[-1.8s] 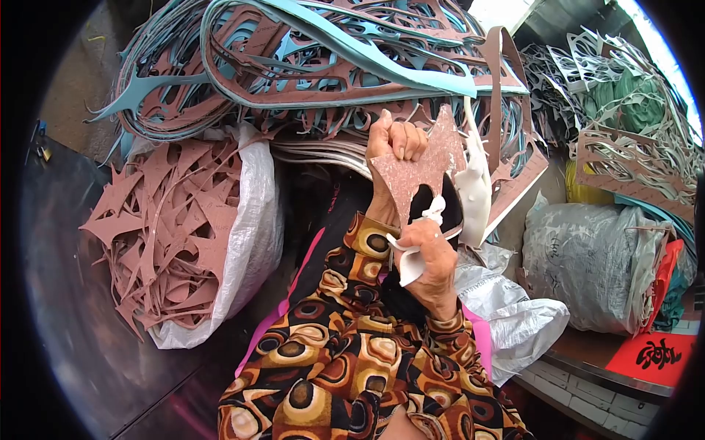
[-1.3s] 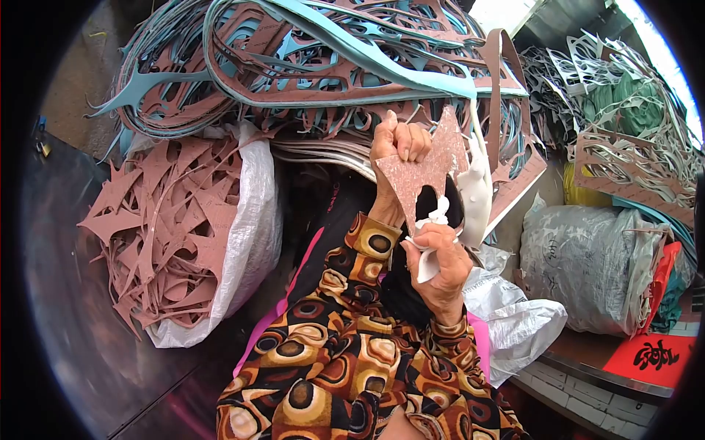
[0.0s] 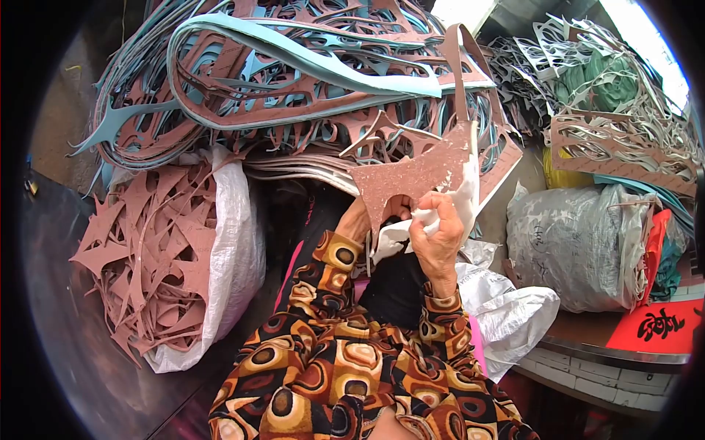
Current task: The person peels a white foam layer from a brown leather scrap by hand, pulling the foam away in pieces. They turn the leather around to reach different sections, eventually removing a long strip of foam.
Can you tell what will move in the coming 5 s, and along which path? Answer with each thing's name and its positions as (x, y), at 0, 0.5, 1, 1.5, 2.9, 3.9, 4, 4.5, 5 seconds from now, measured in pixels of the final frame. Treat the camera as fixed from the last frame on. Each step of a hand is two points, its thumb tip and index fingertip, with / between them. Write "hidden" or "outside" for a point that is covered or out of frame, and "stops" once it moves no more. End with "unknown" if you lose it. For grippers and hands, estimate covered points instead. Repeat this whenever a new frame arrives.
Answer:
brown leather scrap: (424, 174) (427, 180) (186, 163) (202, 145) (263, 116) (378, 94) (421, 82) (565, 114) (586, 155)
small crumpled white foam piece: (410, 229) (415, 244) (342, 247) (293, 233) (350, 234) (423, 248) (457, 250) (554, 238) (572, 271)
long white foam strip: (469, 192) (479, 192) (314, 80) (317, 97) (360, 99) (482, 138) (512, 143) (590, 172) (608, 212)
left hand: (388, 159)/(409, 171) (401, 154)/(438, 171) (241, 184)/(288, 160) (227, 190)/(262, 163) (265, 172)/(312, 144) (405, 122)/(430, 175) (448, 112)/(464, 169) (576, 147)/(567, 187) (599, 196)/(584, 227)
right hand: (415, 218)/(423, 205) (428, 231)/(431, 227) (346, 224)/(351, 210) (283, 223)/(281, 207) (326, 203)/(327, 201) (412, 222)/(430, 229) (446, 221)/(464, 227) (558, 218)/(576, 217) (570, 250)/(584, 250)

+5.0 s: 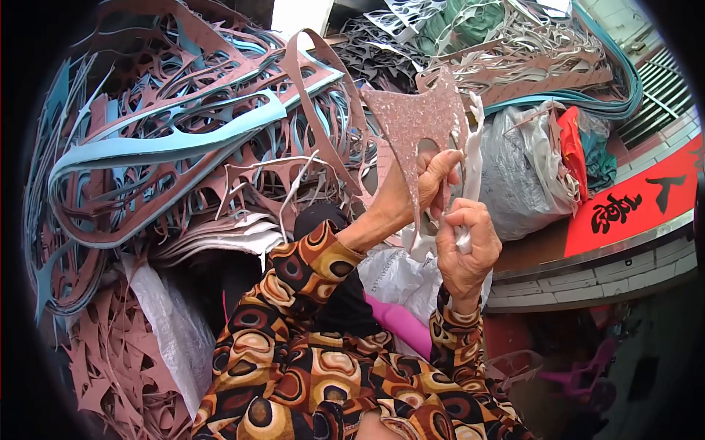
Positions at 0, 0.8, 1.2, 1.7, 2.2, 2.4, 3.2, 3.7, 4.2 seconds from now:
brown leather scrap: (421, 115) (385, 81) (335, 50) (94, 102) (289, 234) (335, 186) (172, 143) (163, 146) (172, 155)
small crumpled white foam piece: (452, 240) (491, 271) hidden hidden hidden hidden hidden hidden hidden
long white foam strip: (474, 159) (448, 178) (423, 147) (212, 103) (236, 278) (262, 242) (245, 189) (240, 211) (247, 203)
left hand: (452, 150)/(453, 186) (418, 97)/(426, 128) (353, 53)/(374, 84) (91, 111)/(105, 132) (83, 209)/(94, 210) (142, 174)/(159, 168) (165, 251)/(200, 163) (184, 225)/(209, 164) (207, 241)/(218, 179)
right hand: (444, 219)/(454, 215) (494, 267)/(498, 261) (443, 313)/(444, 293) (382, 178)/(379, 181) (433, 130)/(432, 119) (516, 76)/(521, 63) (324, 154)/(294, 140) (258, 239)/(240, 183) (254, 209)/(250, 202)

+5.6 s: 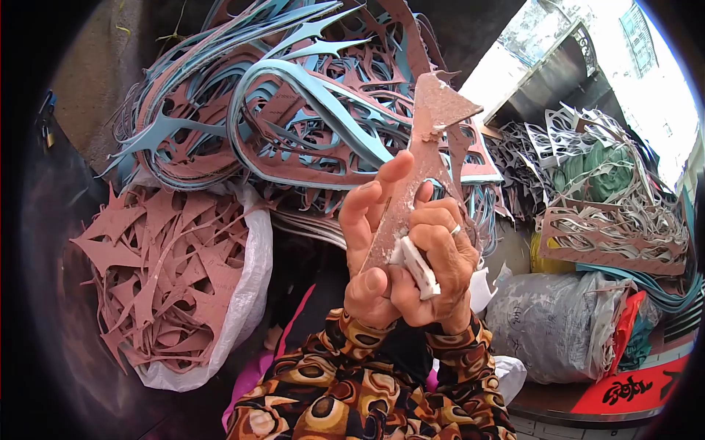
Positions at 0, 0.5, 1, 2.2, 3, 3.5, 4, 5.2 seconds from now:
brown leather scrap: (410, 187) (401, 196) (387, 201) (373, 221) (355, 219) (347, 225) (349, 224) (348, 231)
long white foam strip: (416, 267) (397, 292) (389, 296) (392, 297) (400, 313) (396, 320) (392, 325) (398, 319)
left hand: (369, 282)/(367, 172) (352, 292)/(333, 177) (351, 287)/(327, 176) (317, 248)/(335, 245) (300, 254)/(317, 250) (285, 262)/(305, 259) (287, 263)/(308, 261) (288, 274)/(309, 271)
right hand: (398, 263)/(408, 239) (384, 272)/(395, 259) (370, 282)/(382, 269) (368, 277)/(375, 270) (364, 288)/(381, 258) (355, 293)/(374, 279) (364, 294)/(384, 275) (355, 306)/(373, 296)

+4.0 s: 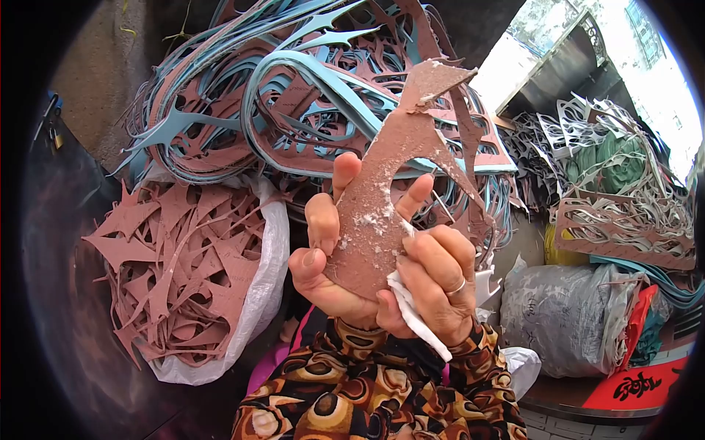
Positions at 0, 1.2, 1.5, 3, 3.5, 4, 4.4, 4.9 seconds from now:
brown leather scrap: (372, 209) (371, 215) (360, 218) (355, 189) (306, 191) (307, 197) (316, 192) (326, 192)
long white foam strip: (415, 311) (421, 305) (417, 339) (441, 283) (363, 267) (367, 281) (373, 288) (369, 334)
left hand: (310, 249)/(331, 246) (311, 260)/(331, 257) (299, 271)/(320, 268) (264, 268)/(344, 169) (276, 290)/(365, 188) (284, 274)/(360, 191) (279, 260)/(368, 195) (284, 252)/(375, 191)
right hand: (386, 281)/(408, 261) (378, 293)/(395, 282) (372, 311)/(381, 302) (363, 281)/(409, 221) (324, 273)/(370, 259) (332, 264)/(355, 251) (336, 264)/(357, 255) (335, 273)/(367, 284)

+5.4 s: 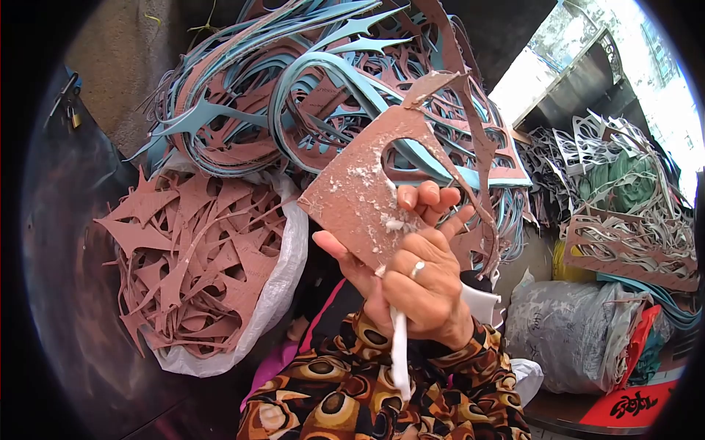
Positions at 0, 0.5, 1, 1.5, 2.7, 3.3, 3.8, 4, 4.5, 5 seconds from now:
brown leather scrap: (361, 192) (359, 195) (361, 197) (337, 183) (351, 213) (359, 207) (358, 202) (345, 208) (355, 200) (360, 200)
long white foam strip: (400, 341) (428, 318) (423, 353) (410, 289) (373, 283) (367, 303) (435, 339) (426, 336) (422, 348) (440, 355)
left hand: (317, 241)/(409, 196) (310, 249)/(408, 190) (309, 252)/(413, 202) (291, 228)/(379, 184) (291, 253)/(383, 206) (295, 261)/(383, 204) (306, 250)/(398, 209) (295, 264)/(387, 219) (305, 255)/(399, 210) (301, 242)/(398, 200)
right hand: (381, 278)/(402, 288) (387, 276)/(408, 258) (382, 294)/(391, 279) (388, 285)/(402, 264) (381, 293)/(394, 281) (377, 304)/(392, 291) (404, 286)/(422, 260) (400, 295)/(417, 264) (390, 291)/(410, 274) (406, 307)/(414, 306)

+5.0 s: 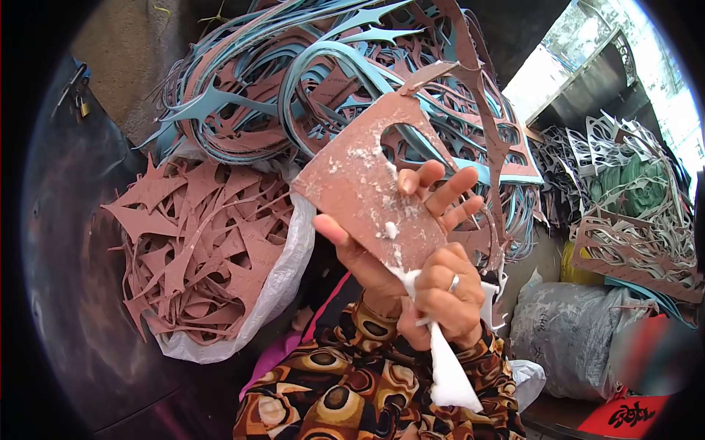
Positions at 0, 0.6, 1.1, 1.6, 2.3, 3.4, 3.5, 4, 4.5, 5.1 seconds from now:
brown leather scrap: (366, 187) (360, 191) (354, 193) hidden hidden (362, 157) (350, 165) (362, 157) (360, 166) (347, 164)
long white foam strip: (443, 352) (407, 362) (427, 354) (426, 336) (413, 363) (407, 289) (402, 301) (418, 299) (431, 305) (439, 315)
right hand: (410, 300)/(418, 299) (397, 297)/(407, 293) (400, 287)/(415, 274) (400, 286)/(421, 266) (385, 321)/(395, 302) (379, 248)/(432, 238) (378, 254)/(425, 245) (421, 261)/(434, 252) (417, 295)/(443, 283) (415, 321)/(437, 295)

